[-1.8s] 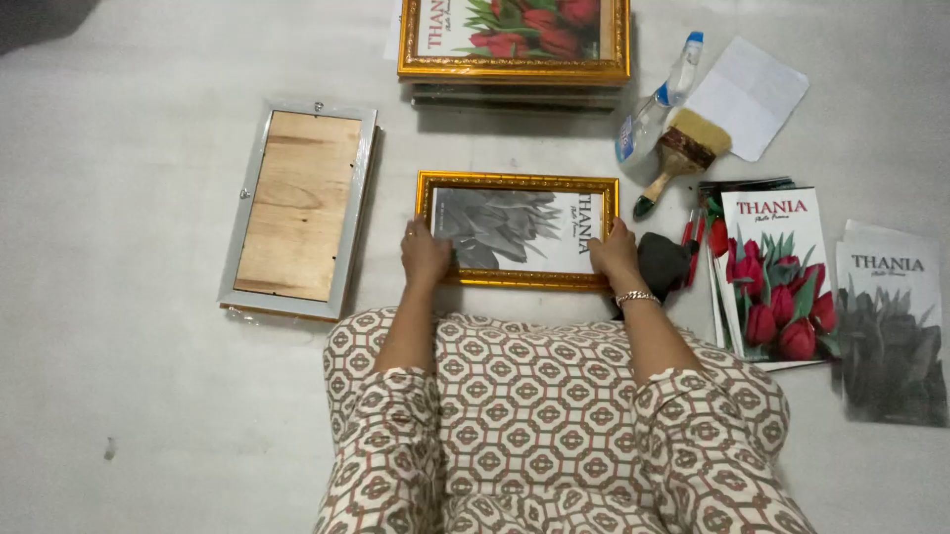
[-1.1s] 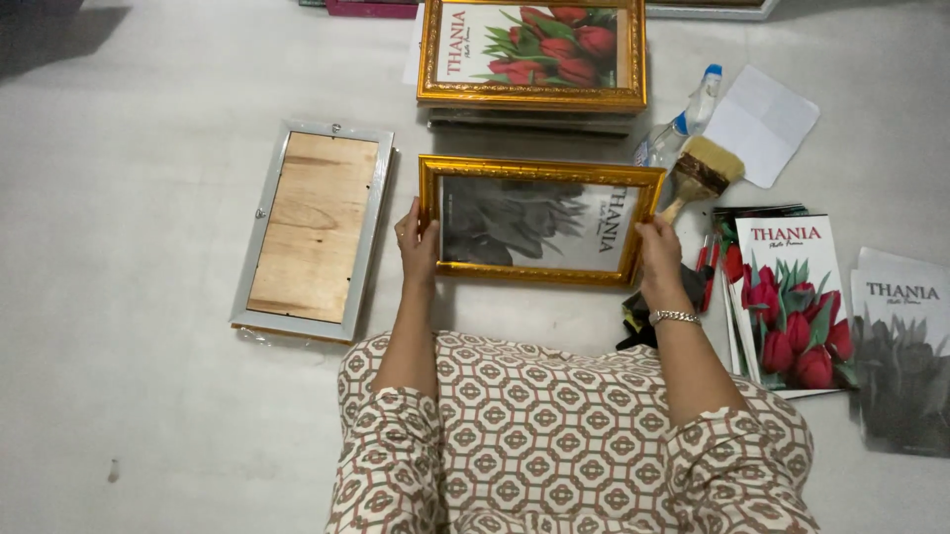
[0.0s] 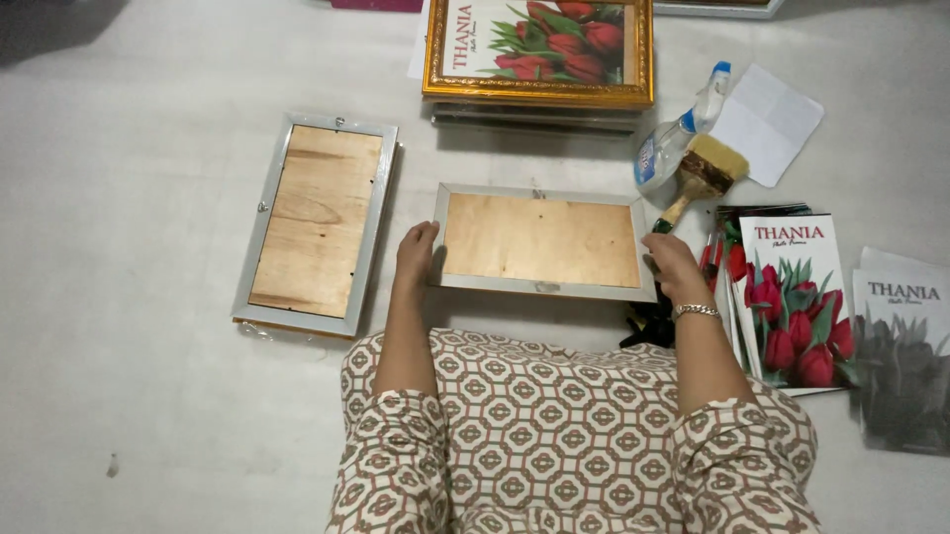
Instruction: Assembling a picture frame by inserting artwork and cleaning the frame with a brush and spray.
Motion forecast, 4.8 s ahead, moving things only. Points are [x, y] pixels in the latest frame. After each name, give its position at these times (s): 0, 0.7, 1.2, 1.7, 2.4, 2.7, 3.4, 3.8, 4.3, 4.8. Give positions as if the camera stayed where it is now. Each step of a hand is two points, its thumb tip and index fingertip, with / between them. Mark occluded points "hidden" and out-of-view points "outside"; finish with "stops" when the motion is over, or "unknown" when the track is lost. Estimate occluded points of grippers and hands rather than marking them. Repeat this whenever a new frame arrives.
wide paintbrush with wooden handle: [701, 177] [701, 177] [701, 177] [701, 177] [696, 159] [713, 163] [673, 217] [668, 225] [651, 225] [647, 182]
left hand: [440, 223]/[428, 224] [453, 232]/[427, 220] [468, 227]/[445, 218] [446, 245]/[421, 233] [440, 250]/[425, 230] [434, 253]/[424, 223] [443, 224]/[405, 213] [435, 226]/[403, 215] stops
right hand: [642, 233]/[649, 233] [642, 242]/[648, 233] [639, 264]/[645, 236] [650, 233]/[667, 219] [670, 207]/[677, 200] [727, 184]/[745, 172] [651, 222]/[661, 213] [646, 233]/[650, 229] [626, 231]/[629, 226] [641, 187]/[643, 167]

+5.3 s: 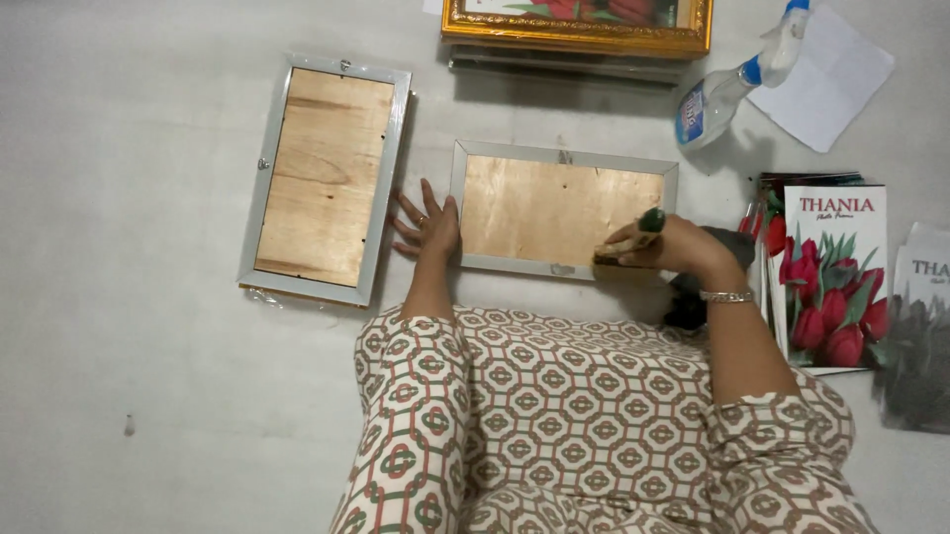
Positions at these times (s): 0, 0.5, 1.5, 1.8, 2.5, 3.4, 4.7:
wide paintbrush with wooden handle: [626, 248] [487, 232] [543, 233] [504, 181] [477, 163] [626, 250] [584, 174]
left hand: [448, 197]/[420, 184] [446, 181]/[426, 176] [443, 184]/[428, 179] [444, 186]/[428, 181] [478, 205]/[426, 180] stops
right hand: [617, 262]/[610, 242] [481, 251]/[474, 228] [533, 242]/[528, 224] [492, 171]/[489, 160] [480, 169]/[476, 156] [619, 259]/[604, 240] [563, 170]/[568, 152]

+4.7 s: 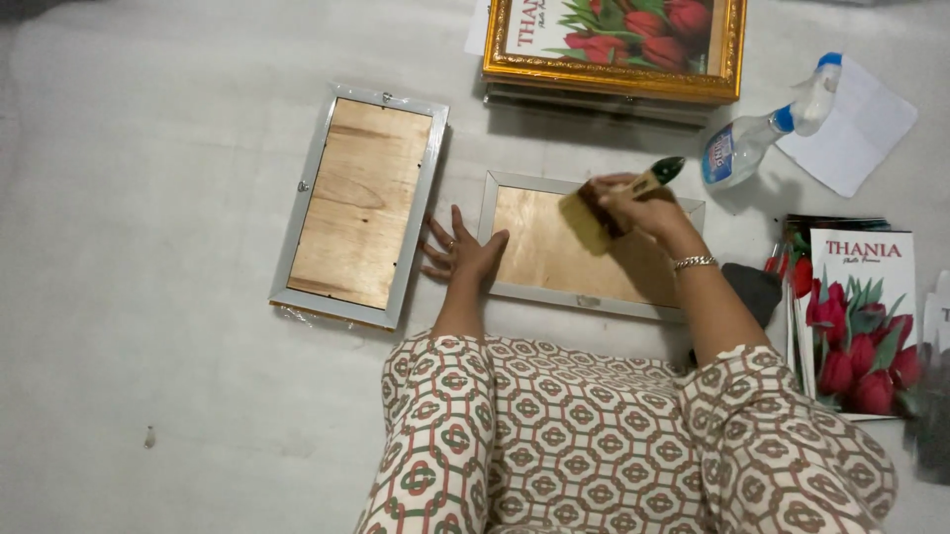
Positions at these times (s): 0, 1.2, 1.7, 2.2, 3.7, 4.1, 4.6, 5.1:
wide paintbrush with wooden handle: [612, 205] [555, 152] [541, 182] [613, 195] [540, 245] [622, 265] [679, 285] [669, 262]
left hand: [508, 228]/[451, 206] [474, 210]/[450, 206] [474, 210]/[450, 207] [489, 210]/[453, 208] [472, 207]/[450, 206] [495, 206]/[452, 203] [516, 230]/[452, 205] [516, 235]/[448, 208]
right hand: [590, 200]/[595, 182] [535, 155]/[541, 134] [524, 178]/[528, 156] [601, 186]/[607, 166] [525, 240]/[532, 216] [608, 257]/[616, 235] [679, 292]/[673, 270] [666, 258]/[665, 248]

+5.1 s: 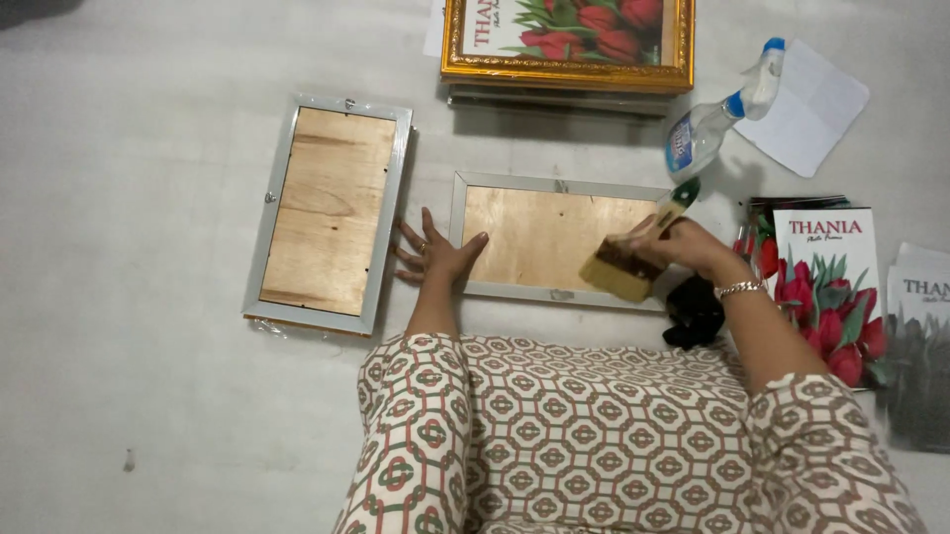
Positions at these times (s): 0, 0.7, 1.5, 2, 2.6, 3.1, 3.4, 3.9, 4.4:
wide paintbrush with wooden handle: [637, 252] [608, 196] [521, 233] [515, 203] [485, 195] [621, 193] [680, 204] [539, 224] [608, 222]
left hand: [488, 232]/[421, 209] [487, 231]/[420, 207] [449, 215]/[426, 214] stops
right hand: [633, 248]/[633, 239] [605, 196]/[613, 180] [511, 233]/[514, 222] [501, 194]/[511, 189] [471, 189]/[490, 185] [614, 184]/[627, 173] [672, 193]/[692, 176] [534, 216]/[548, 207] [607, 220]/[620, 196]

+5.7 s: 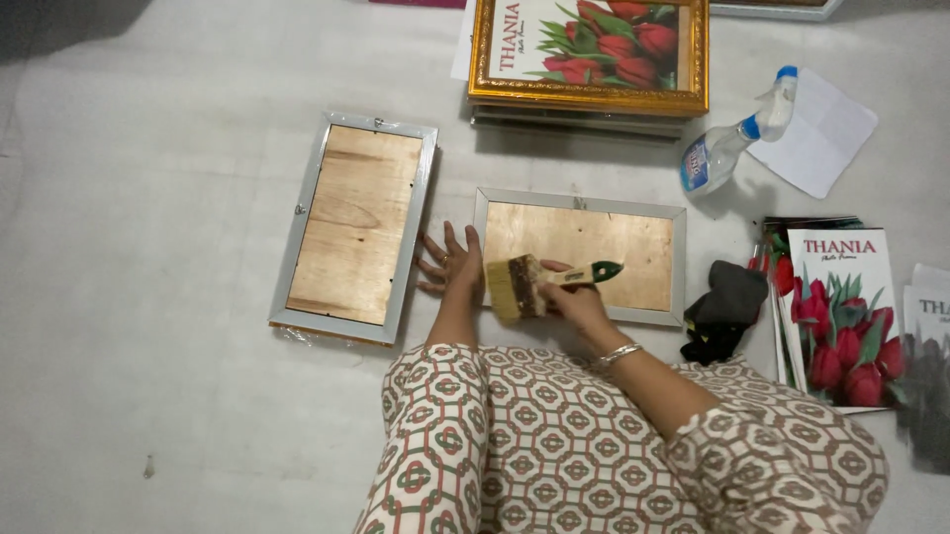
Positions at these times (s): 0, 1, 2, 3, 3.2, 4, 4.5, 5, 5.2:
wide paintbrush with wooden handle: [537, 283] [712, 218] [575, 252] [525, 286] [534, 219] [535, 154] [582, 199] [661, 216] [534, 225]
right hand: [532, 288]/[536, 260] [714, 223]/[725, 219] [575, 254]/[575, 234] [528, 270]/[524, 261] [531, 212]/[533, 202] [520, 157]/[536, 152] [577, 193]/[590, 193] [651, 218]/[667, 216] [537, 222]/[545, 209]

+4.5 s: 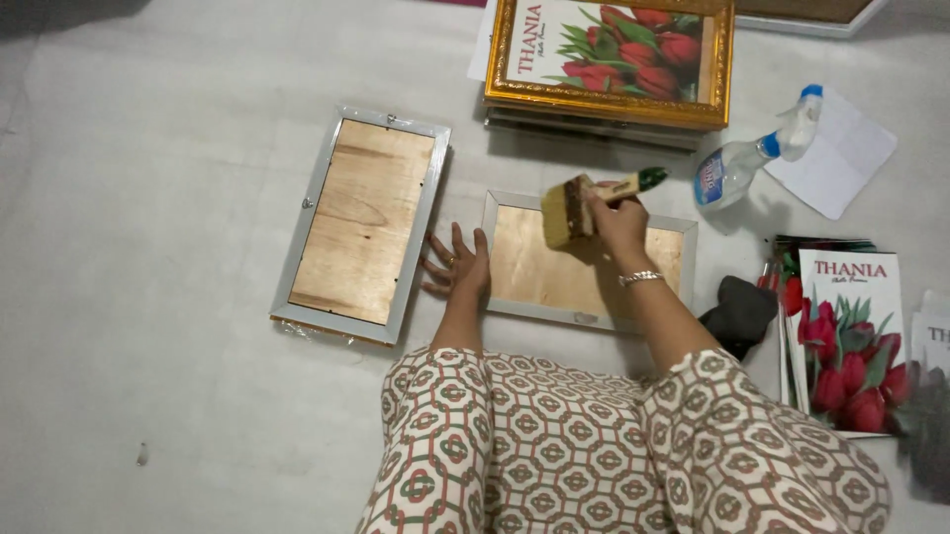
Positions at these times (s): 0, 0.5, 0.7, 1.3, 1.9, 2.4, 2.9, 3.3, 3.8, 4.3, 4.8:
wide paintbrush with wooden handle: [588, 203] [668, 225] [539, 227] [742, 259] [547, 275] [734, 268] [736, 255] [772, 229] [745, 217] stops
red utility knife: [767, 279] [767, 279] [767, 279] [767, 279] [767, 279] hidden hidden hidden hidden [764, 266] [816, 254]
left hand: [478, 229]/[450, 228] [482, 225]/[453, 225] [477, 225]/[453, 225] [481, 229]/[455, 223] [478, 223]/[450, 223] [479, 228]/[450, 223] [483, 224]/[446, 222] [492, 232]/[443, 221] [492, 235]/[443, 222] [495, 234]/[443, 219] [498, 244]/[446, 223]
right hand: [584, 197]/[597, 198] [658, 227]/[674, 226] [542, 224]/[551, 211] [739, 255]/[760, 283] [557, 279]/[568, 277] [745, 275]/[748, 254] [735, 255]/[754, 249] [760, 229]/[782, 214] [746, 257]/[724, 223] [757, 275]/[774, 285] [823, 244]/[826, 248]

